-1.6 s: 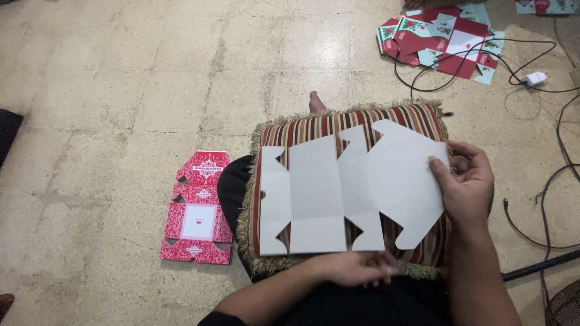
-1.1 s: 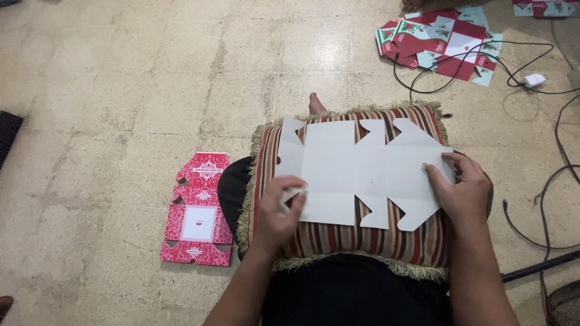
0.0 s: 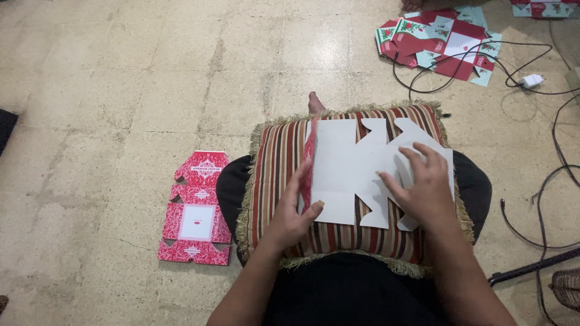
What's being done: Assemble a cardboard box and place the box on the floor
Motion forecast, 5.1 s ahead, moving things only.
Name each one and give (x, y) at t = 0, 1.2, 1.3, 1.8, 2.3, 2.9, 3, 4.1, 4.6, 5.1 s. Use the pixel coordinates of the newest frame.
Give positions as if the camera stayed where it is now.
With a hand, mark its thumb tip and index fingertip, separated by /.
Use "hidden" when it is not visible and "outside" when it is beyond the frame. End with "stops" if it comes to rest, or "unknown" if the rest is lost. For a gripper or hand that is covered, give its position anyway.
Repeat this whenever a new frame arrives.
pink patterned cardboard box with white inside: (367, 172) (373, 163) (373, 162) (379, 161) stops
left hand: (323, 205)/(305, 162) (305, 216)/(302, 180) (303, 208)/(302, 181) (310, 221)/(308, 182) (313, 188)/(297, 159) (313, 188)/(297, 129) (315, 189)/(295, 123) (309, 190)/(312, 165) (310, 188)/(311, 163) (304, 152)/(301, 149)
right hand: (381, 175)/(400, 150) (366, 231)/(361, 184) (366, 228)/(362, 182) (366, 232)/(368, 176) (352, 215)/(352, 176) (316, 225)/(312, 191) (316, 224)/(313, 191) (315, 238)/(313, 191) (316, 199)/(310, 170) (311, 202)/(311, 175)

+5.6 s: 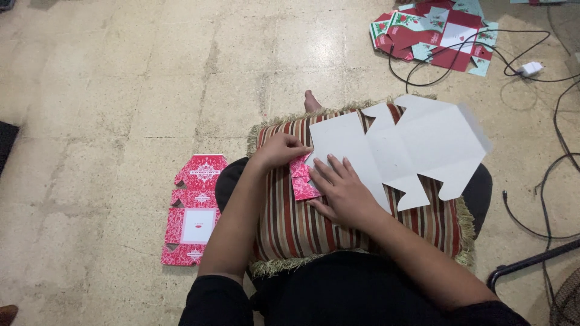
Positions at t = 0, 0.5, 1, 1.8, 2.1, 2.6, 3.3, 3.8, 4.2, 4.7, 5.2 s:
pink patterned cardboard box with white inside: (379, 158) (373, 157) (362, 163) (357, 163) (358, 163) (362, 164) (367, 160) (368, 161) (367, 158) stops
left hand: (309, 152)/(304, 156) (313, 152)/(308, 158) (311, 152)/(305, 159) (308, 151)/(301, 162) (308, 156)/(299, 163) (304, 150)/(296, 164) (298, 153)/(293, 165) (299, 153)/(290, 163) (289, 149)/(284, 160) (286, 149)/(283, 161) (283, 150)/(283, 148)
right hand: (310, 203)/(308, 172) (304, 222)/(304, 176) (309, 216)/(315, 158) (311, 201)/(327, 154) (312, 198)/(328, 155) (327, 193)/(345, 155) (360, 168)/(385, 138) (363, 177)/(388, 143) (397, 157)/(395, 146) (393, 154)/(402, 137) (392, 154)/(402, 135)

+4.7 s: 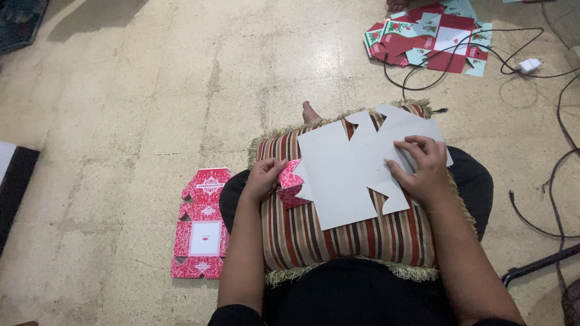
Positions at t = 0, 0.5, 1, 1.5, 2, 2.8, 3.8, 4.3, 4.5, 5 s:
pink patterned cardboard box with white inside: (363, 166) (362, 164) (362, 161) (366, 159) (366, 159) (372, 156) (373, 154) (371, 155) (369, 154) (366, 155)
left hand: (286, 160)/(284, 172) (283, 161)/(282, 160) (286, 194)/(279, 159) (306, 198)/(292, 168) (323, 187)/(318, 148) (342, 181)/(347, 157) (369, 237)/(351, 185) (367, 248)/(350, 187) (366, 245)/(348, 185) (359, 246)/(341, 187)
right hand: (389, 160)/(397, 143) (388, 160)/(397, 141) (389, 159)/(399, 140) (352, 232)/(347, 188) (352, 190)/(354, 181) (353, 175)/(359, 171) (357, 203)/(355, 187) (356, 201)/(352, 185) (358, 203)/(354, 185) (349, 201)/(342, 184)

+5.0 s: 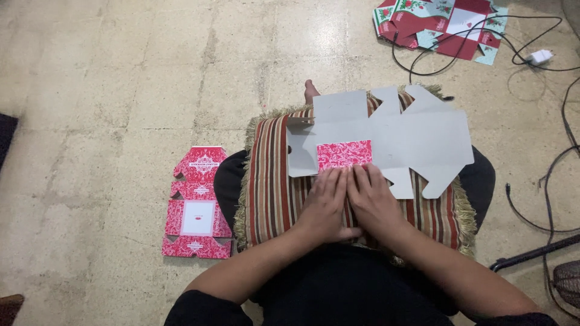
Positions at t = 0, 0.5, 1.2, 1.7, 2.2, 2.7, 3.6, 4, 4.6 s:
left hand: (361, 236)/(347, 174) (360, 233)/(342, 177) (328, 101)/(316, 82) (352, 117)/(337, 90) (345, 131)/(335, 102) (340, 168)/(342, 150) (340, 168)/(341, 143) (334, 168)/(337, 158) (341, 178)/(346, 145)
right hand: (353, 189)/(347, 171) (349, 188)/(343, 173) (356, 196)/(344, 171) (347, 197)/(342, 170) (349, 199)/(344, 169) (375, 167)/(412, 129) (366, 171)/(364, 142) (362, 173)/(359, 143) (364, 176)/(360, 144)

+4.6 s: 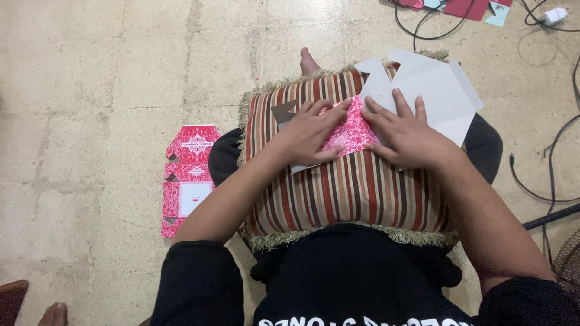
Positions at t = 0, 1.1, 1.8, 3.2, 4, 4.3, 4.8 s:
left hand: (341, 150)/(346, 114) (346, 156)/(342, 107) (339, 153)/(327, 106) (297, 135)/(287, 112) (303, 143)/(284, 99) (310, 131)/(309, 124) (270, 121)/(259, 103)
right hand: (365, 147)/(361, 113) (366, 146)/(360, 112) (366, 147)/(359, 111) (368, 144)/(369, 108) (354, 178)/(360, 165) (353, 175)/(352, 158) (357, 181)/(346, 151)

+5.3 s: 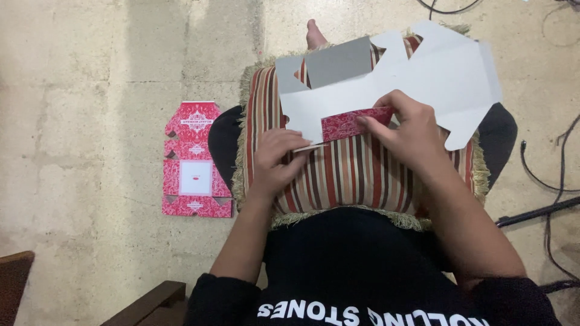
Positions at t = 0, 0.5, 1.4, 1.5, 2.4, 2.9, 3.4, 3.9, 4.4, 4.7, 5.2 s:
pink patterned cardboard box with white inside: (382, 91) (381, 92) (381, 88) (380, 88) (379, 84) (340, 100) (338, 109) (336, 100) (330, 98) stops
left hand: (312, 150)/(310, 145) (331, 128)/(334, 115) (343, 131)/(353, 113) (341, 131)/(349, 112) (282, 73)/(299, 54) (300, 142)/(321, 107) (333, 158)/(337, 149) (343, 143)/(345, 134) (358, 127)/(356, 103) (356, 120)/(358, 103) (360, 121)/(357, 101)
right hand: (363, 121)/(373, 112) (359, 139)/(360, 119) (355, 140)/(357, 127) (359, 139)/(361, 118) (346, 146)/(360, 146) (415, 148)/(403, 136) (411, 123)/(394, 105) (381, 186)/(386, 168) (379, 148)/(377, 140) (379, 128)/(384, 127) (378, 122)/(381, 118)

